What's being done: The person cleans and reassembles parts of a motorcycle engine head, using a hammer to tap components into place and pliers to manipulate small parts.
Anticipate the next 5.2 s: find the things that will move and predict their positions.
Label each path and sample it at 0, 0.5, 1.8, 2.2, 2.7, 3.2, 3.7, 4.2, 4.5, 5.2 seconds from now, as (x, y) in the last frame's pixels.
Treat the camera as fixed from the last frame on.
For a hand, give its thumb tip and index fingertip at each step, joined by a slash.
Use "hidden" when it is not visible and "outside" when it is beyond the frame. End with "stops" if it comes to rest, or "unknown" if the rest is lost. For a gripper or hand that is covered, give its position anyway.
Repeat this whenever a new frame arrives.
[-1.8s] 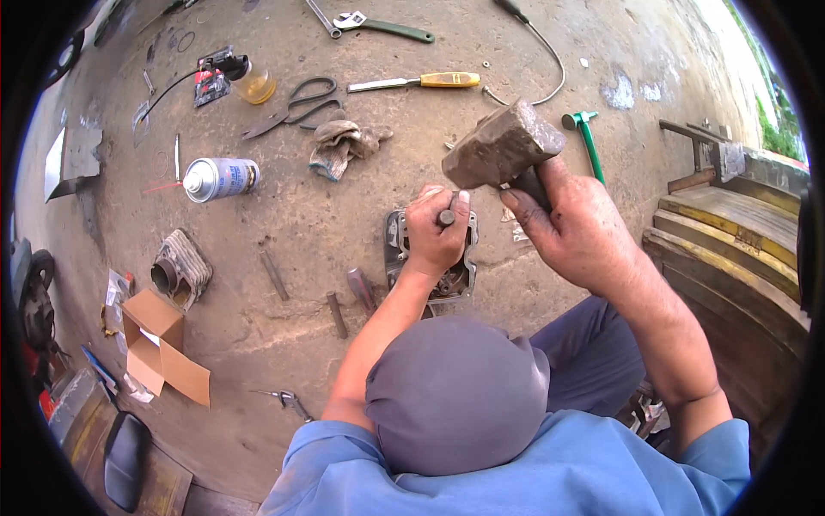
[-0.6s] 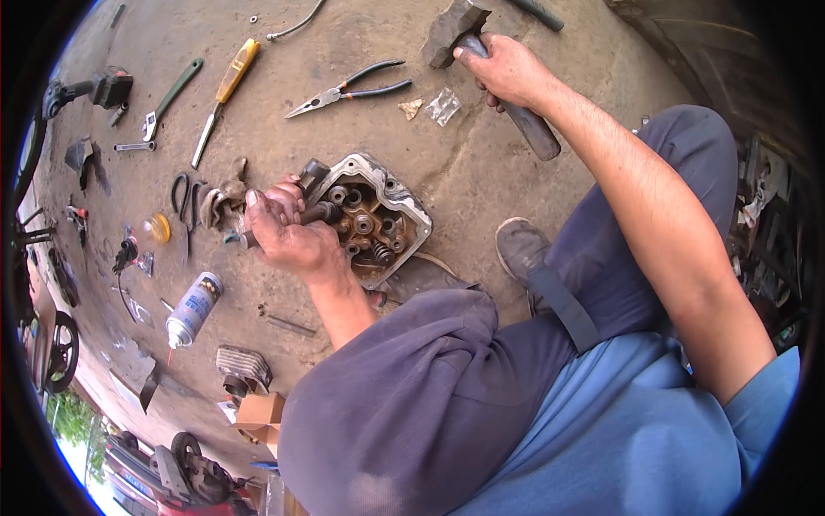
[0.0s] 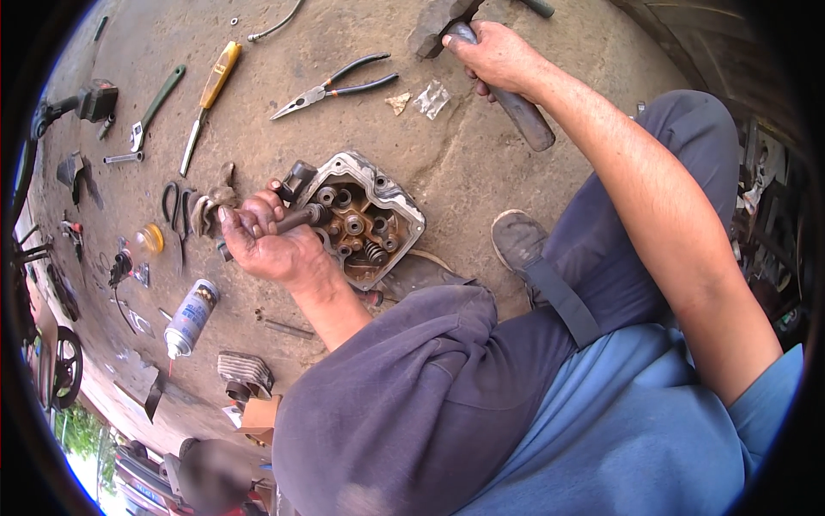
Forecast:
short-handled sledgehammer: (473, 54) (475, 53) (474, 53) (320, 54) (213, 198) (231, 110) (429, 34) (453, 46) (452, 45) (457, 39)
steel punch rod: (275, 228) (265, 236) (278, 221) (257, 228) hidden hidden hidden (309, 214) (279, 230) (245, 294)
left hand: (222, 213)/(250, 231) (219, 209)/(257, 231) (256, 180)/(292, 190) (275, 177)/(301, 183) (313, 168)/(294, 157) (348, 173)/(322, 155) (299, 187)/(285, 178) (281, 192)/(252, 202) (233, 213)/(260, 217) (228, 266)/(251, 281)
right hand: (444, 42)/(465, 54) (449, 40)/(470, 52) (440, 39)/(465, 54) (302, 84)/(336, 64) (249, 230)/(228, 175) (270, 162)/(266, 85) (395, 22)/(420, 40) (426, 35)/(445, 45) (422, 35)/(443, 45) (430, 33)/(461, 42)

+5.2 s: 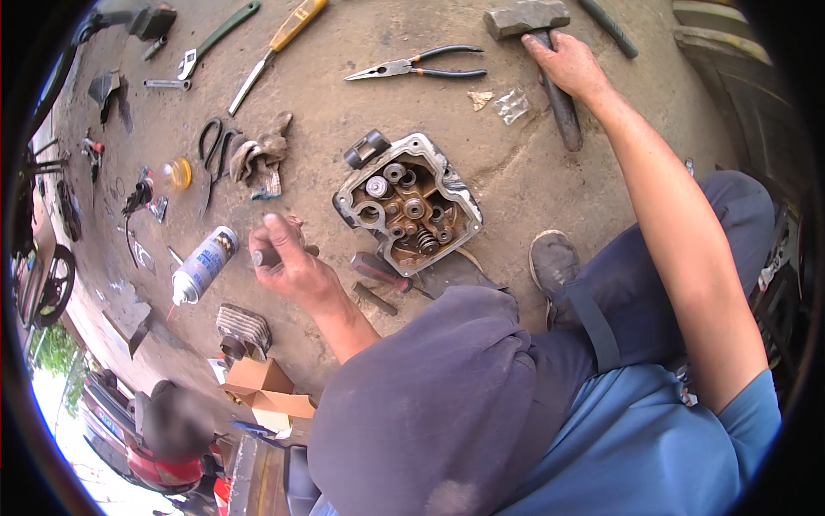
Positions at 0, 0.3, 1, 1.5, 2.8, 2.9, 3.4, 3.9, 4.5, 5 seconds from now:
steel punch rod: (284, 254) (306, 267) (317, 270) (312, 275) (300, 291) stops
needle-nose pliers: (411, 64) (411, 64) (411, 64) (411, 64) (444, 228) (438, 232) (436, 212) (433, 203) (422, 216) (412, 223)
left hand: (267, 219)/(287, 241) (313, 256)/(303, 256) (323, 268)/(305, 267) (316, 273)/(296, 273) (416, 255)/(421, 246) (425, 242)/(432, 235) (423, 209)/(438, 212) (416, 199)/(432, 205) (407, 214)/(419, 223) (394, 217)/(407, 230)
right hand: (523, 41)/(546, 58) (539, 48)/(574, 51) (411, 196)/(395, 177) (403, 195)/(391, 172) (482, 284)/(451, 277) (479, 292)/(442, 288) (477, 237)/(441, 268) (469, 230)/(426, 253) (463, 274)/(405, 283) (446, 285)/(384, 287)

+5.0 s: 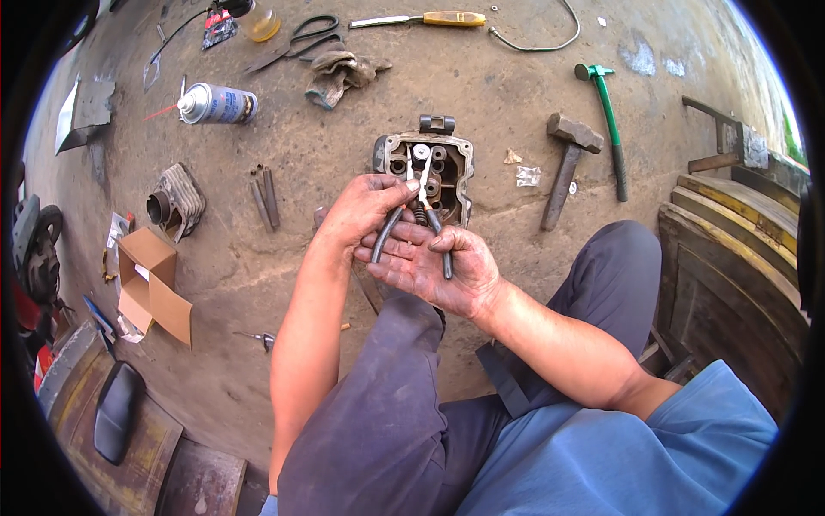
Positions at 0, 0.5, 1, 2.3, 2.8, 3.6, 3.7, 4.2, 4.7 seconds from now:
needle-nose pliers: (419, 200) (416, 203) (459, 182) (465, 152) (479, 153) (455, 157) (466, 145) (462, 206) (466, 180)
left hand: (415, 184)/(412, 202) (415, 184)/(412, 201) (368, 194)/(379, 213) (366, 228)/(378, 242) stops
right hand: (444, 244)/(378, 226) (422, 243)/(384, 227) (466, 244)/(469, 221) (499, 180)/(497, 158) (496, 200)/(506, 174) (486, 192)/(489, 166) (486, 189)/(495, 160) (506, 201)/(497, 185) (494, 198)/(495, 170)

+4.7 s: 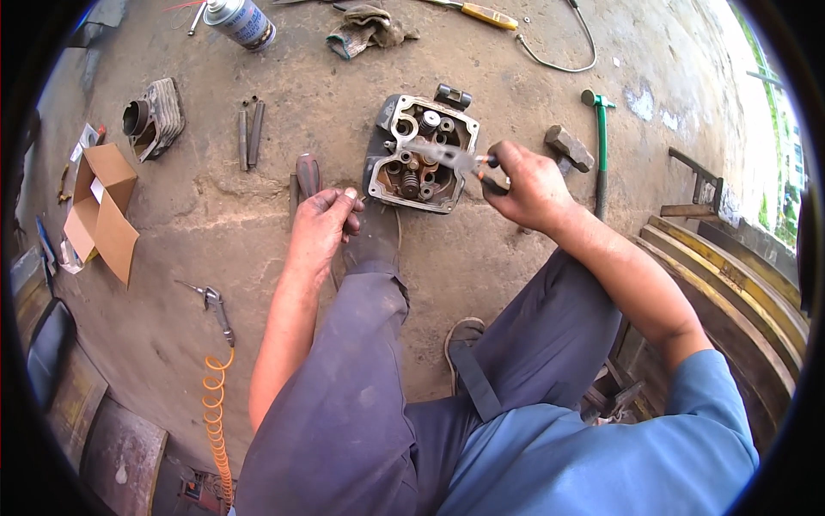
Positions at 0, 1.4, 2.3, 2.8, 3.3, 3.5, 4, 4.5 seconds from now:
needle-nose pliers: (464, 161) (235, 220) hidden hidden hidden hidden hidden hidden
engine cylinder head: (421, 152) (417, 157) (703, 159) (726, 272) (693, 363) (697, 373) (694, 355) (698, 349)
left hand: (351, 191)/(357, 208) (251, 214)/(232, 208) (702, 212)/(690, 120) (745, 401)/(756, 393) (723, 372)/(741, 327) (706, 389)/(725, 350) (712, 372)/(724, 336) (730, 338)/(720, 307)
right hand: (489, 184)/(497, 157) (447, 153)/(465, 154) (739, 242)/(689, 92) (743, 299)/(756, 229) (703, 366)/(723, 332) (695, 359)/(710, 316) (687, 346)/(693, 305) (688, 357)/(707, 323)

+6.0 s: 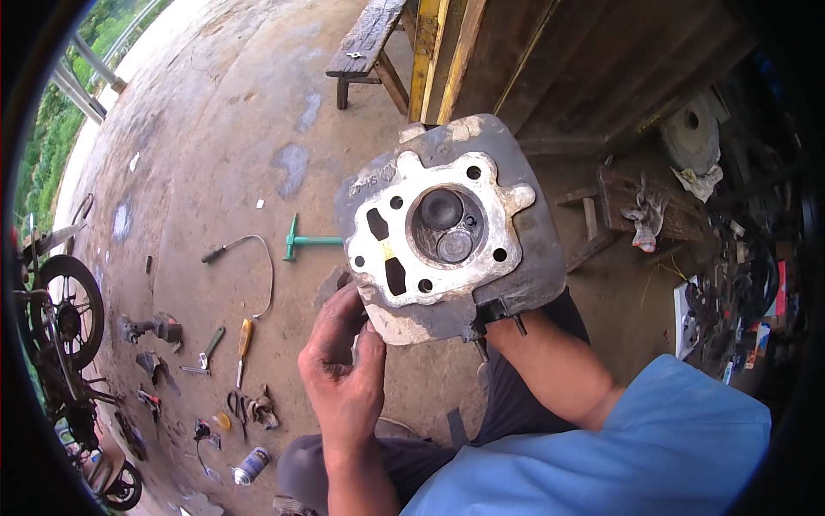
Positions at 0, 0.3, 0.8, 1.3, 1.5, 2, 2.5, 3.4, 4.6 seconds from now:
engine cylinder head: (449, 230) (447, 236) (416, 259) (405, 252) (405, 253) (411, 250) (393, 268) (313, 304) (300, 380)
left hand: (376, 329)/(365, 293) (370, 326)/(366, 298) (369, 345)/(394, 279) (362, 356)/(379, 300) (353, 355)/(364, 311) (388, 337)/(329, 275) (379, 324)/(329, 275) (303, 341)/(273, 308) (321, 405)/(273, 388)

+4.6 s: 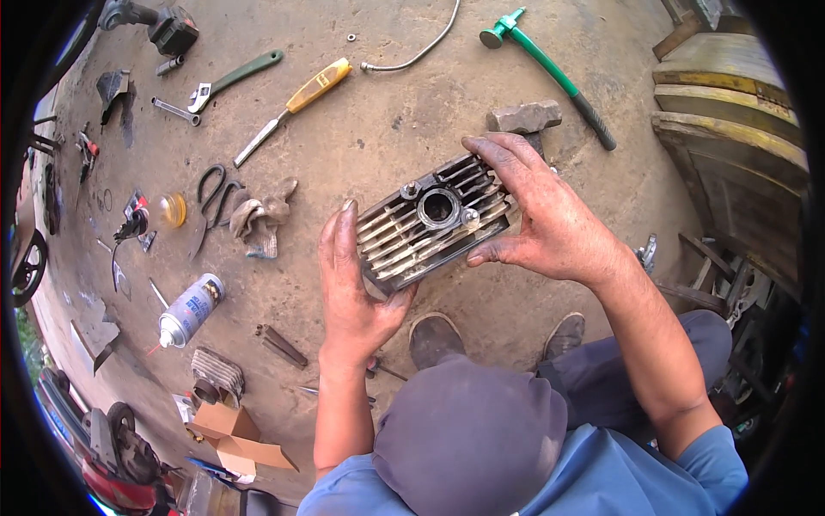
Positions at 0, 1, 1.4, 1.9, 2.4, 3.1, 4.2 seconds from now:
engine cylinder head: (432, 222) (408, 224) (395, 222) (404, 224) (436, 221) (445, 217) (441, 215)
left hand: (410, 273)/(351, 206) (309, 319)/(305, 318) (369, 301)/(298, 264) (422, 277)/(345, 199) (443, 271)/(376, 197) (452, 265)/(387, 196) (451, 263)/(387, 193)
right hand: (475, 262)/(472, 140) (478, 233)/(444, 153) (464, 235)/(428, 151) (468, 234)/(430, 152) (485, 229)/(467, 148) (498, 233)/(479, 142) (497, 213)/(501, 197)

